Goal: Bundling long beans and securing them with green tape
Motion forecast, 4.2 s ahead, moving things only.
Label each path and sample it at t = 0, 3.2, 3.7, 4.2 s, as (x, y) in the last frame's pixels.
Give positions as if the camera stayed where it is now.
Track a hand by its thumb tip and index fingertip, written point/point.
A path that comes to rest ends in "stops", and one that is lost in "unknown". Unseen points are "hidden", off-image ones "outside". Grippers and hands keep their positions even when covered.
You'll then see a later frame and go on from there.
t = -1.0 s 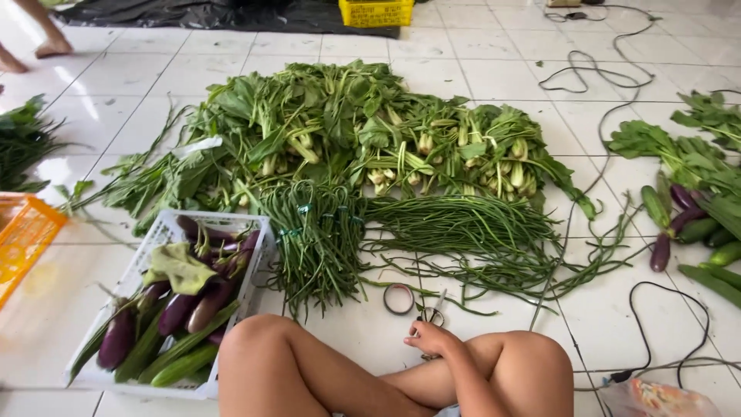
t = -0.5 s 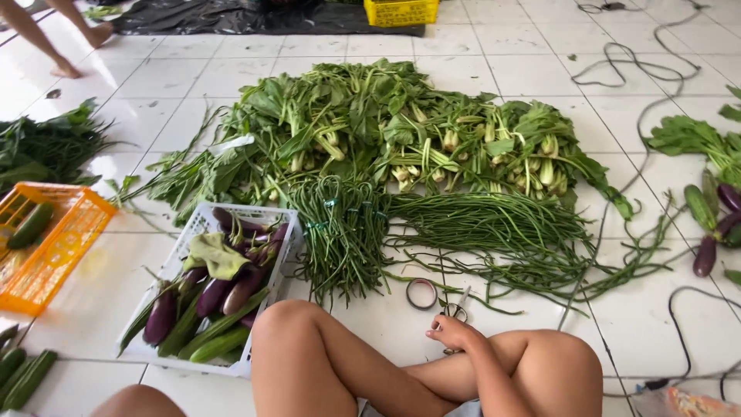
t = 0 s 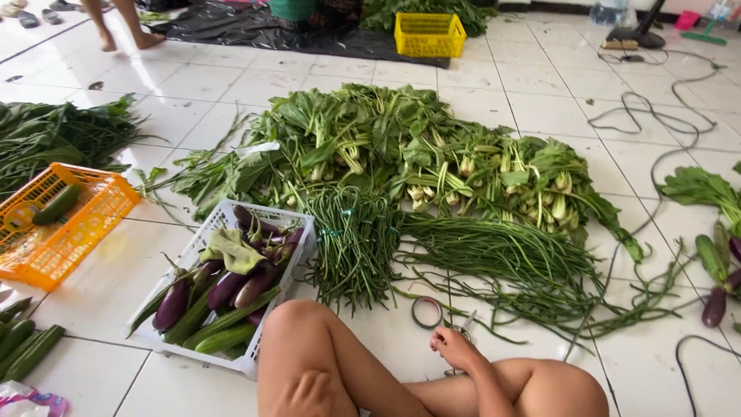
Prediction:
bunch of taped long bean bundles: (353, 243) (353, 243) (384, 254) (384, 258)
right hand: (436, 342)/(436, 348) (400, 249)/(401, 265) stops

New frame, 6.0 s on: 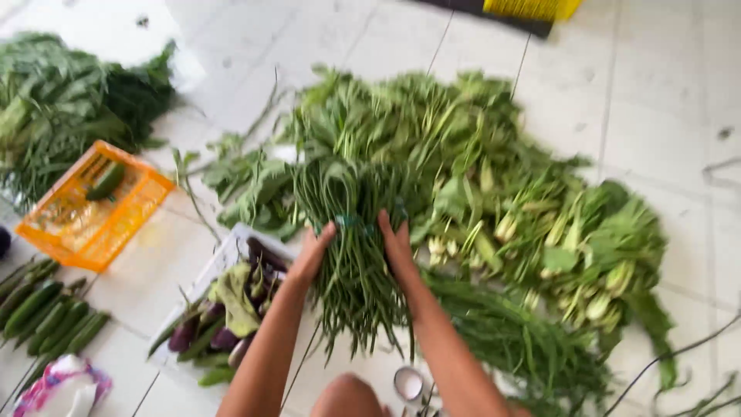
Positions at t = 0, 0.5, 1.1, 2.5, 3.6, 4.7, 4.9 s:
bunch of taped long bean bundles: (355, 246) (428, 379) hidden hidden hidden outside (41, 354)
left hand: (329, 223)/(325, 224) outside/(365, 362) unknown
right hand: (371, 200)/(393, 208) (497, 346)/(482, 333) unknown

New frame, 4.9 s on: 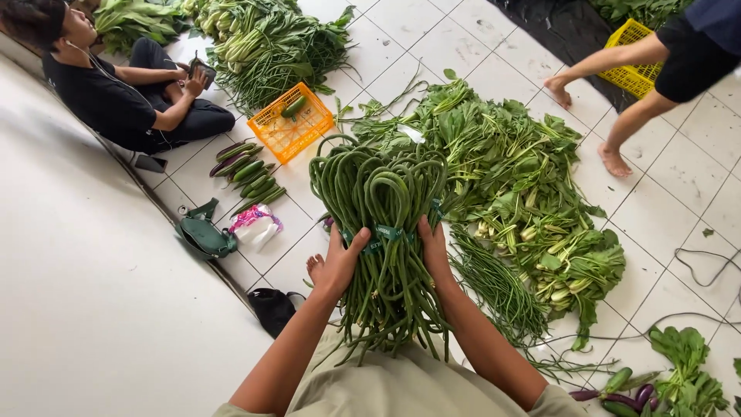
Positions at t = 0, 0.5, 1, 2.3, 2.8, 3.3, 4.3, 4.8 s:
bunch of taped long bean bundles: (384, 243) (372, 174) (336, 93) outside outside outside outside outside
left hand: (368, 233)/(344, 219) (359, 159)/(349, 153) (325, 62)/(328, 71) outside outside outside outside outside
right hand: (419, 218)/(420, 216) (398, 142)/(416, 166) (375, 75)/(389, 96) outside outside outside outside outside

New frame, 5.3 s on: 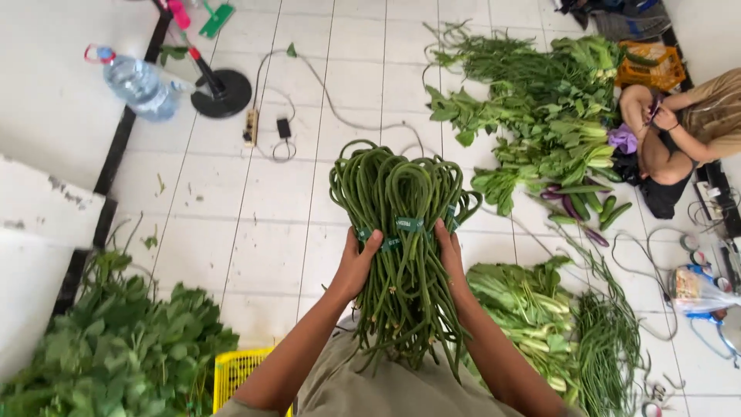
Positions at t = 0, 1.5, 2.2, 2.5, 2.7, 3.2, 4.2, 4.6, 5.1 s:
bunch of taped long bean bundles: (402, 243) (356, 67) (357, 67) (357, 68) (357, 69) (355, 70) (357, 72) stops
left hand: (381, 227)/(367, 222) (335, 36)/(334, 56) (334, 34)/(334, 53) (333, 32)/(332, 53) (333, 28)/(330, 52) (331, 31)/(329, 54) (332, 34)/(335, 54) (334, 30)/(333, 54) (337, 33)/(339, 53)
right hand: (433, 214)/(445, 225) (385, 40)/(391, 62) (386, 44)/(392, 65) (387, 51)/(394, 71) (388, 54)/(396, 75) (386, 54)/(394, 74) (390, 58)/(398, 76) (388, 55)/(398, 74) (390, 50)/(399, 67)

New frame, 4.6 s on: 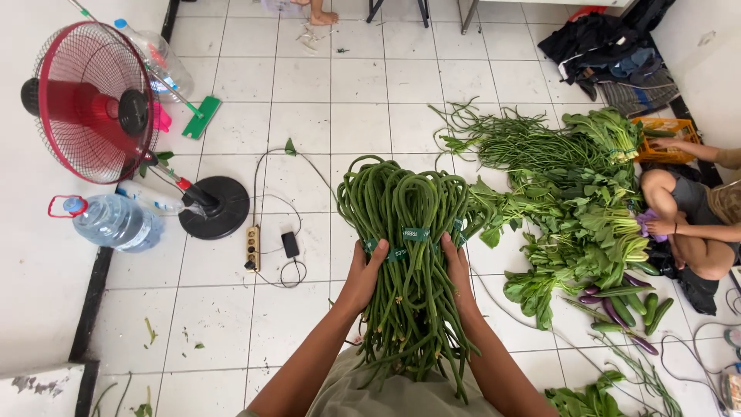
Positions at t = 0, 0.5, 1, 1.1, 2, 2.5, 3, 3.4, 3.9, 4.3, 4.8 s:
bunch of taped long bean bundles: (409, 257) (412, 255) (419, 210) (423, 202) (423, 130) (398, 77) (399, 42) outside outside outside outside
left hand: (389, 237)/(374, 235) (390, 234)/(381, 234) (407, 182)/(383, 193) (414, 172)/(388, 184) (405, 99)/(394, 114) (380, 40)/(375, 62) (384, 6)/(378, 32) outside outside outside outside
right hand: (444, 237)/(447, 240) (447, 232)/(448, 234) (450, 189)/(451, 197) (455, 185)/(455, 192) (447, 109)/(454, 133) (426, 67)/(433, 86) (420, 22)/(430, 50) outside outside/(436, 3) outside outside

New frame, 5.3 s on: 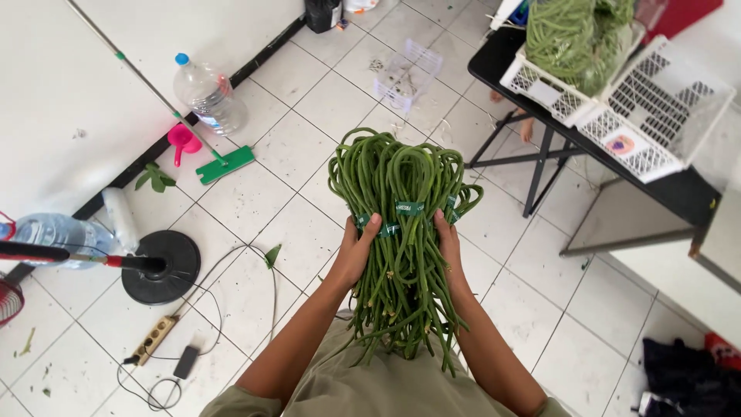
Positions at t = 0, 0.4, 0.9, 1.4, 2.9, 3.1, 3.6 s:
bunch of taped long bean bundles: (402, 234) (371, 164) (347, 66) (347, 30) (402, 67) (410, 90) (439, 31)
left hand: (380, 213)/(370, 214) (343, 139)/(336, 153) (322, 26)/(322, 49) outside/(339, 9) (408, 55)/(403, 59) (409, 92)/(402, 95) (400, 69)/(400, 79)
right hand: (433, 211)/(431, 219) (394, 137)/(397, 152) (373, 44)/(379, 68) (376, 16)/(389, 42) (415, 82)/(423, 102) (410, 116)/(413, 120) (414, 65)/(414, 67)

